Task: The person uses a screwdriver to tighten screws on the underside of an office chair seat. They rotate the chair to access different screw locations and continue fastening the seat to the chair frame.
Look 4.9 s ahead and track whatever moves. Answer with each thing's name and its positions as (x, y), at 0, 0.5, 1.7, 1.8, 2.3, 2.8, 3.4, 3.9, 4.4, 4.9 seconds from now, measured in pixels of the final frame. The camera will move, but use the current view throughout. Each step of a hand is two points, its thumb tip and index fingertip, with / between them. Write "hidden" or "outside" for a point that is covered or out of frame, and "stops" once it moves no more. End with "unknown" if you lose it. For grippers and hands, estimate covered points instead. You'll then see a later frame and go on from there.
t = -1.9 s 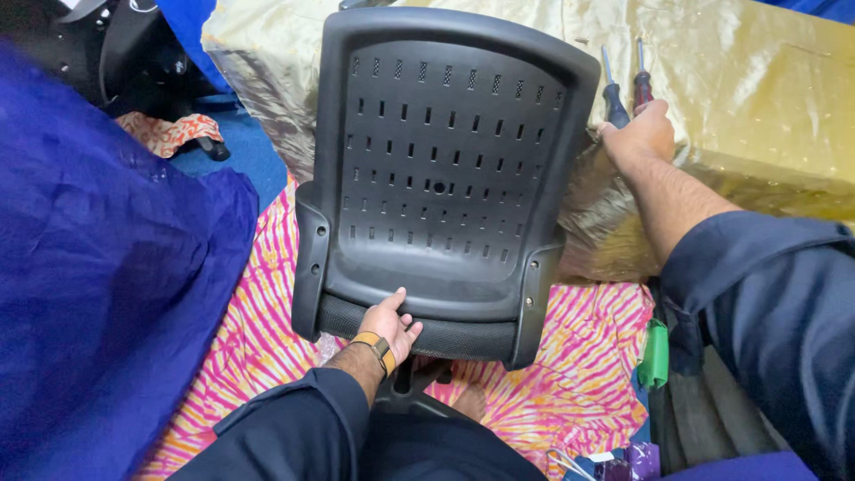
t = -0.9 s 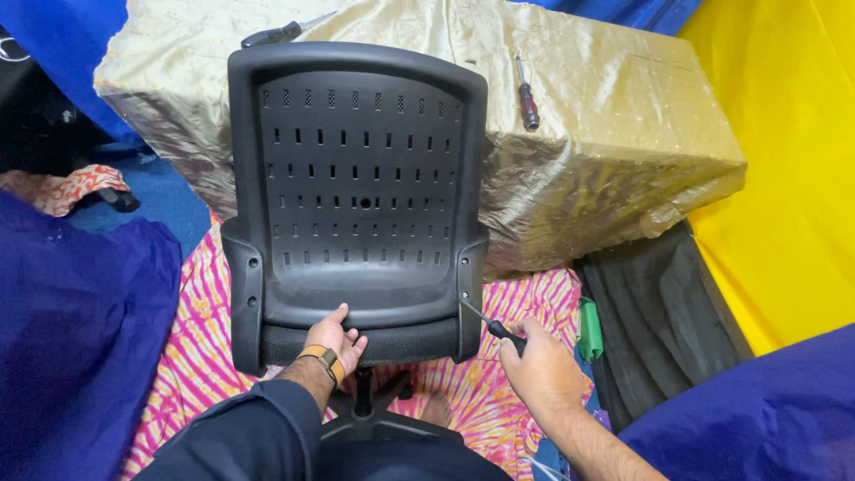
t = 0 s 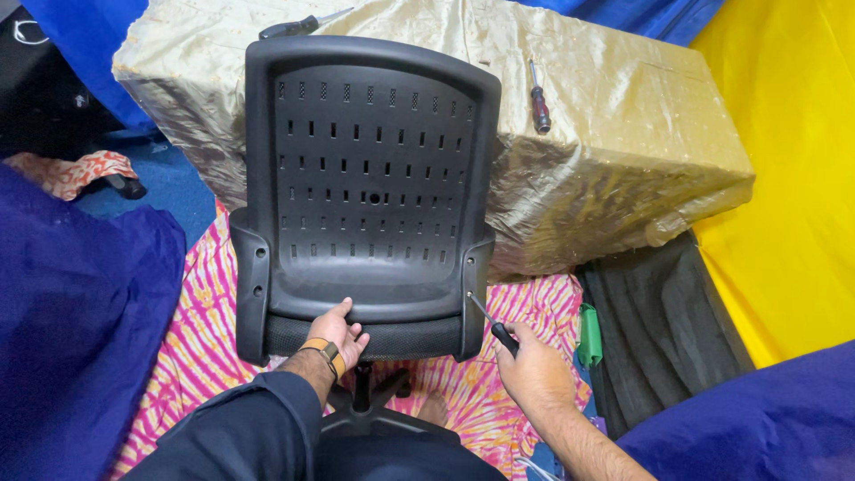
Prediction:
black-handled screwdriver: (497, 329) (491, 323) (488, 317) (491, 316) (495, 326) (499, 307) (500, 314) (493, 318) (500, 311) (492, 315)
right hand: (497, 345)/(507, 330) (498, 341)/(502, 334) (488, 321)/(494, 326) (487, 318)/(495, 332) (506, 343)/(511, 331) (500, 308)/(508, 314) (502, 314)/(507, 322) (505, 332)/(504, 326) (503, 311)/(508, 314) (496, 316)/(507, 313)

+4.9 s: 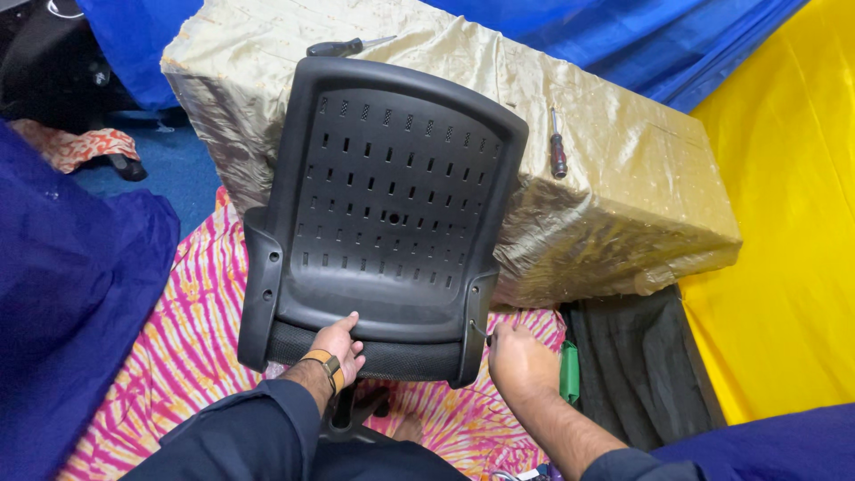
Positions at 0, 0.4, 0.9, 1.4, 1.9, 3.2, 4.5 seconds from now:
right hand: (495, 342)/(504, 340) (503, 359)/(508, 363) (506, 365)/(505, 354) (512, 352)/(513, 342) (496, 345)/(497, 355) (511, 362)/(519, 345) (488, 357)/(511, 357)

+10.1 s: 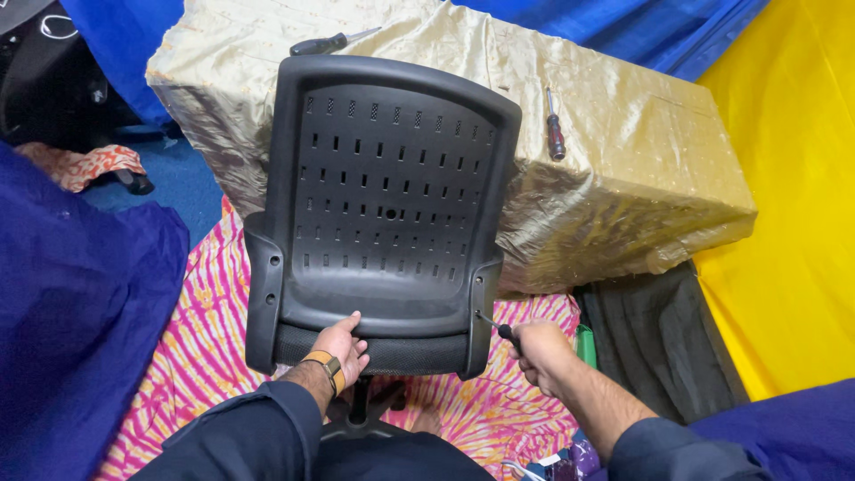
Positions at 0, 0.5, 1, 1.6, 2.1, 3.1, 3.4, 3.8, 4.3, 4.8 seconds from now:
right hand: (512, 330)/(512, 338) (504, 351)/(504, 344) (517, 354)/(516, 340) (505, 342)/(505, 334) (515, 343)/(519, 350) (514, 338)/(519, 327) (508, 349)/(506, 341) (517, 340)/(517, 332) (509, 335)/(512, 349) (501, 340)/(503, 335)

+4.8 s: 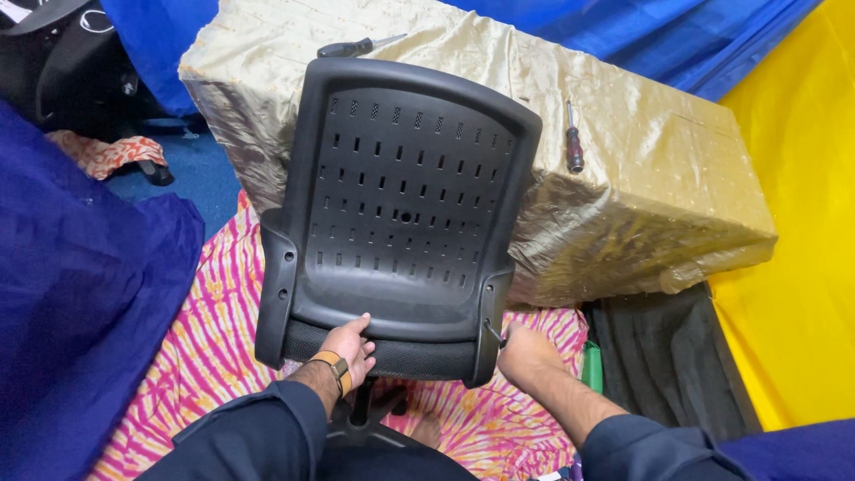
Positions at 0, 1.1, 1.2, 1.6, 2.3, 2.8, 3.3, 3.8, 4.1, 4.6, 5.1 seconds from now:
right hand: (507, 348)/(509, 343) (525, 345)/(522, 354) (528, 342)/(526, 352) (522, 368)/(522, 355) (514, 347)/(515, 342) (513, 341)/(519, 352) (506, 350)/(508, 344) (517, 342)/(517, 354) (519, 349)/(521, 350) (506, 358)/(508, 367) (519, 359)/(524, 363)

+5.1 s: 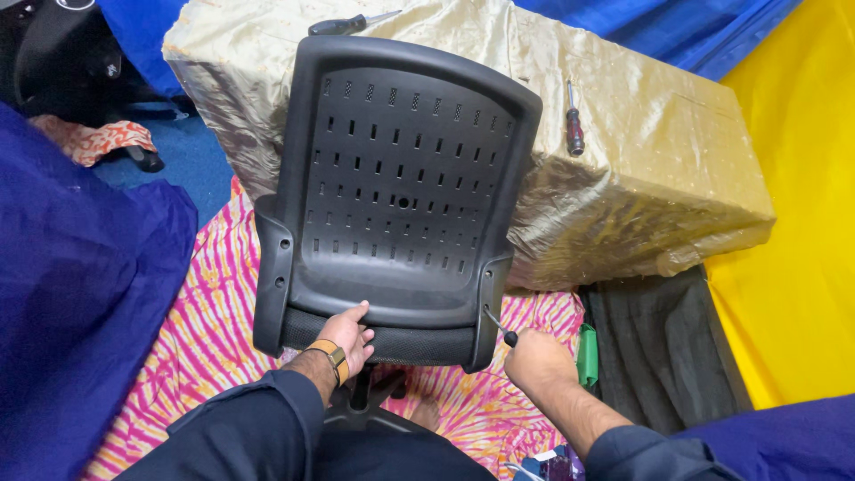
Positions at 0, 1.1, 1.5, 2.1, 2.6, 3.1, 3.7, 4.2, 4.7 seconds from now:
black-handled screwdriver: (510, 338) (505, 334) (509, 333) (498, 335) (505, 385) (494, 373) (468, 376) (452, 391) (521, 340)
left hand: (366, 302)/(369, 316) (367, 301)/(366, 314) (366, 302)/(365, 314) (362, 305)/(360, 317) (357, 309)/(360, 321) (351, 334)/(356, 337) (352, 383)/(354, 381) (341, 372)/(348, 368) (353, 352)/(360, 349)
right hand: (518, 350)/(522, 354) (505, 345)/(505, 359) (519, 351)/(519, 350) (502, 341)/(509, 358) (505, 396)/(502, 414) (494, 387)/(490, 398) (479, 396)/(477, 403) (450, 411)/(449, 421) (494, 333)/(497, 358)

